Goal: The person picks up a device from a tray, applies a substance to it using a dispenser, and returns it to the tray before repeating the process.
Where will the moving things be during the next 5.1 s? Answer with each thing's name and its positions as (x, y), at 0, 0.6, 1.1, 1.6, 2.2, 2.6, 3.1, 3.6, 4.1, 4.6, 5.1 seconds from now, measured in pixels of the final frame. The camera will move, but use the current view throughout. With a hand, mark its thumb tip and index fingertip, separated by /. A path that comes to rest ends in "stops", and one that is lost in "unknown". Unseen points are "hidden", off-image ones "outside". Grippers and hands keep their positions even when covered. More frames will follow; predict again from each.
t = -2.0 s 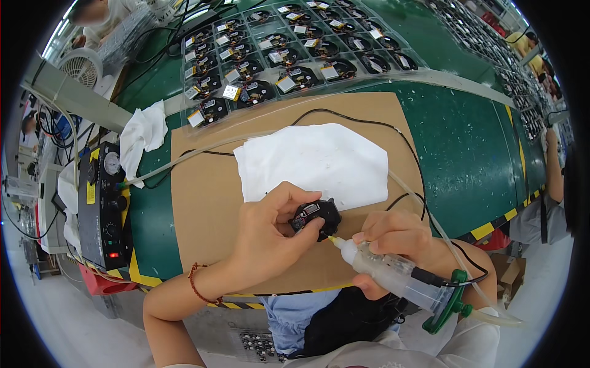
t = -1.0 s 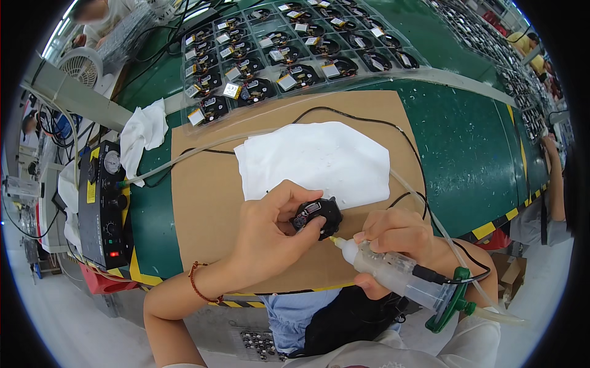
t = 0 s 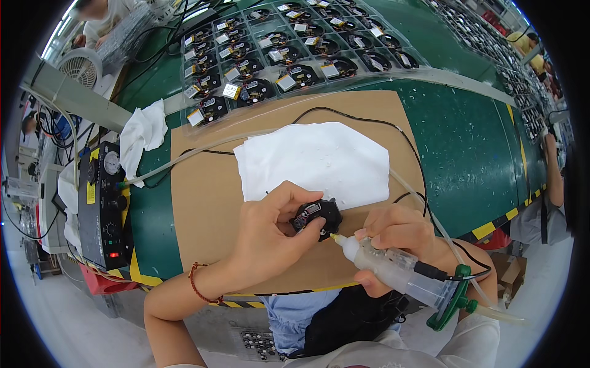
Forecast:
clear glue syringe with green cap: (400, 271) (402, 270) (403, 270) (403, 269) (401, 272) (401, 271) (403, 269) (413, 263) (398, 265) stops
right hand: (350, 280)/(375, 236) (350, 278)/(378, 235) (351, 278)/(377, 237) (351, 280)/(378, 236) (350, 281)/(374, 239) (351, 280)/(377, 238) (352, 278)/(379, 236) (364, 276)/(396, 229) (351, 268)/(378, 232) (352, 267)/(381, 231) (353, 265)/(381, 228)

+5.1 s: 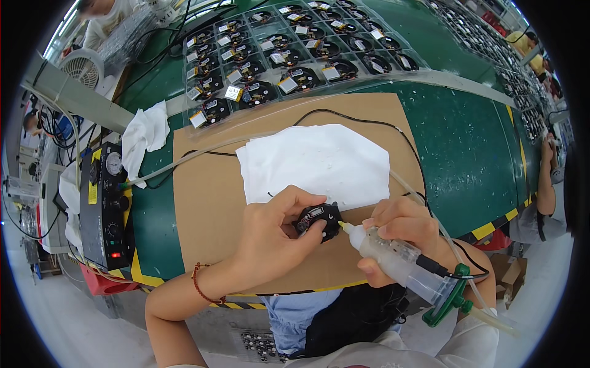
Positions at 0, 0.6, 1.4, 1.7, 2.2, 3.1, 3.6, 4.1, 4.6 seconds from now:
clear glue syringe with green cap: (401, 263) (403, 262) (422, 182) (394, 180) (391, 176) (402, 177) (401, 172) (380, 210) (381, 210)
round black device with battery: (319, 222) (319, 222) (288, 115) (266, 27) stops
round black device with battery: (261, 17) (261, 17) (261, 17) (261, 17) (261, 17) (258, 4) (323, 195) (333, 194) (332, 200)
left hand: (320, 225)/(318, 204) (321, 226)/(319, 204) (279, 151)/(284, 105) (268, 53)/(256, 34) (259, 44)/(251, 30) (250, 2)/(241, 4) (318, 196)/(336, 173) (328, 194)/(336, 175) (327, 204)/(333, 178)
right hand: (354, 265)/(382, 228) (354, 265)/(383, 227) (380, 175)/(404, 152) (353, 179)/(375, 152) (352, 177)/(374, 149) (359, 180)/(379, 151) (363, 172)/(379, 144) (342, 205)/(363, 182) (348, 199)/(365, 183)

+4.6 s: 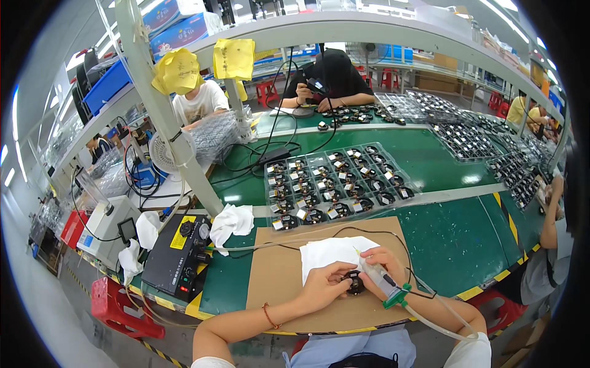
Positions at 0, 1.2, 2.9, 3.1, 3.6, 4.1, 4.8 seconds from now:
clear glue syringe with green cap: (381, 279) (402, 259) (381, 305) (382, 303) (383, 303) (383, 302) (380, 307)
round black device with battery: (353, 282) (358, 301) stops
left hand: (349, 281)/(354, 267) (354, 312)/(367, 285) (353, 307)/(345, 283) (353, 308)/(345, 284) (353, 308)/(346, 283) (354, 308)/(347, 283) (358, 305)/(346, 282)
right hand: (362, 276)/(370, 261) (379, 262)/(390, 239) (362, 314)/(373, 293) (363, 313)/(374, 293) unknown

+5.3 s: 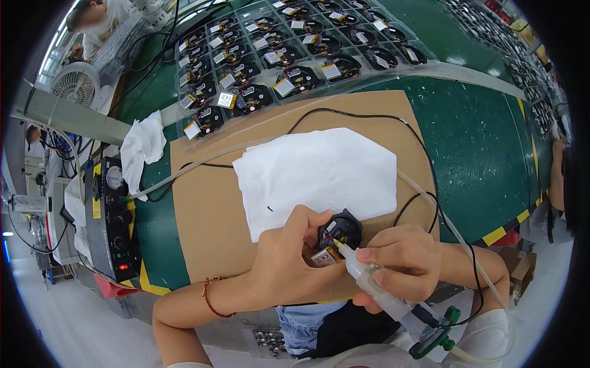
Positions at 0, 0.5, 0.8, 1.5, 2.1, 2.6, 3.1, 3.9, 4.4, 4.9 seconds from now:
clear glue syringe with green cap: (387, 294) (394, 292) (397, 290) (411, 276) (427, 255) (430, 252) (432, 250) (433, 251) (429, 254) (428, 258)
round black device with battery: (339, 234) (341, 234) (340, 234) (339, 235) (336, 237) (335, 237) (333, 238) (333, 236) (330, 242) (329, 245)
left hand: (345, 258)/(322, 221) (346, 260)/(324, 221) (345, 260)/(324, 219) (349, 263)/(323, 219) (345, 262)/(323, 216) (342, 261)/(322, 216) (339, 262)/(322, 216) (341, 256)/(327, 215) (326, 236)/(333, 223) (325, 236)/(329, 227)
right hand: (354, 299)/(378, 281) (359, 303)/(388, 270) (359, 304)/(389, 267) (363, 292)/(389, 251) (373, 279)/(407, 220) (379, 274)/(409, 217) (380, 276)/(411, 214) (380, 275)/(411, 216) (378, 277)/(409, 221) (373, 282)/(408, 226)

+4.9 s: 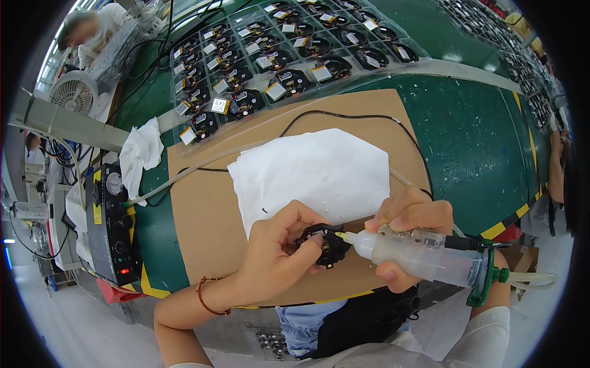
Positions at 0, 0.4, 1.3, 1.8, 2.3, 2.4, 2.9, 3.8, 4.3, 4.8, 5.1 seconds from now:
clear glue syringe with green cap: (420, 256) (416, 261) (416, 263) (412, 257) (418, 252) (423, 248) (426, 226) (425, 237) (421, 247) (423, 257) (427, 257)
round black device with battery: (324, 245) (321, 247) (323, 245) (326, 238) (328, 242) (329, 244) (332, 245) (330, 243) (328, 242) (319, 223) (320, 224)
left hand: (319, 236)/(323, 228) (317, 240)/(321, 231) (317, 242)/(322, 230) (334, 256)/(329, 216) (334, 260)/(334, 217) (333, 261)/(335, 219) (332, 264)/(338, 222) (335, 262)/(331, 220) (336, 261)/(326, 219) (333, 246)/(309, 204) (336, 246)/(312, 204)
right hand: (366, 281)/(399, 224) (363, 287)/(396, 228) (358, 288)/(397, 230) (359, 280)/(392, 222) (365, 275)/(394, 215) (368, 270)/(395, 211) (370, 248)/(394, 196) (366, 260)/(395, 204) (367, 268)/(397, 209) (372, 277)/(403, 221) (375, 283)/(411, 225)

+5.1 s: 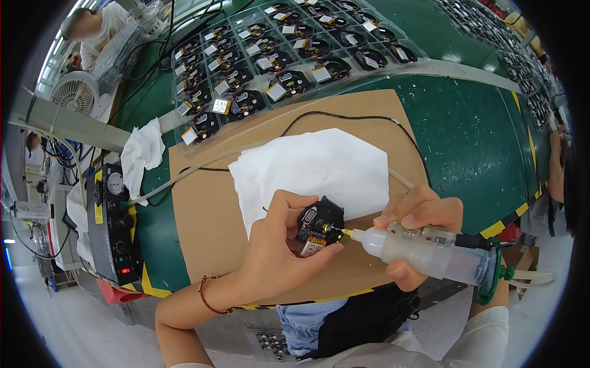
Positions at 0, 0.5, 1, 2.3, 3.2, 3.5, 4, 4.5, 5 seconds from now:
clear glue syringe with green cap: (428, 255) (423, 264) (411, 268) stops
left hand: (337, 244)/(314, 203) (324, 231)/(311, 207) (323, 231)/(311, 209) unknown
right hand: (376, 281)/(411, 222) (372, 290)/(402, 231) (362, 284)/(385, 234) stops

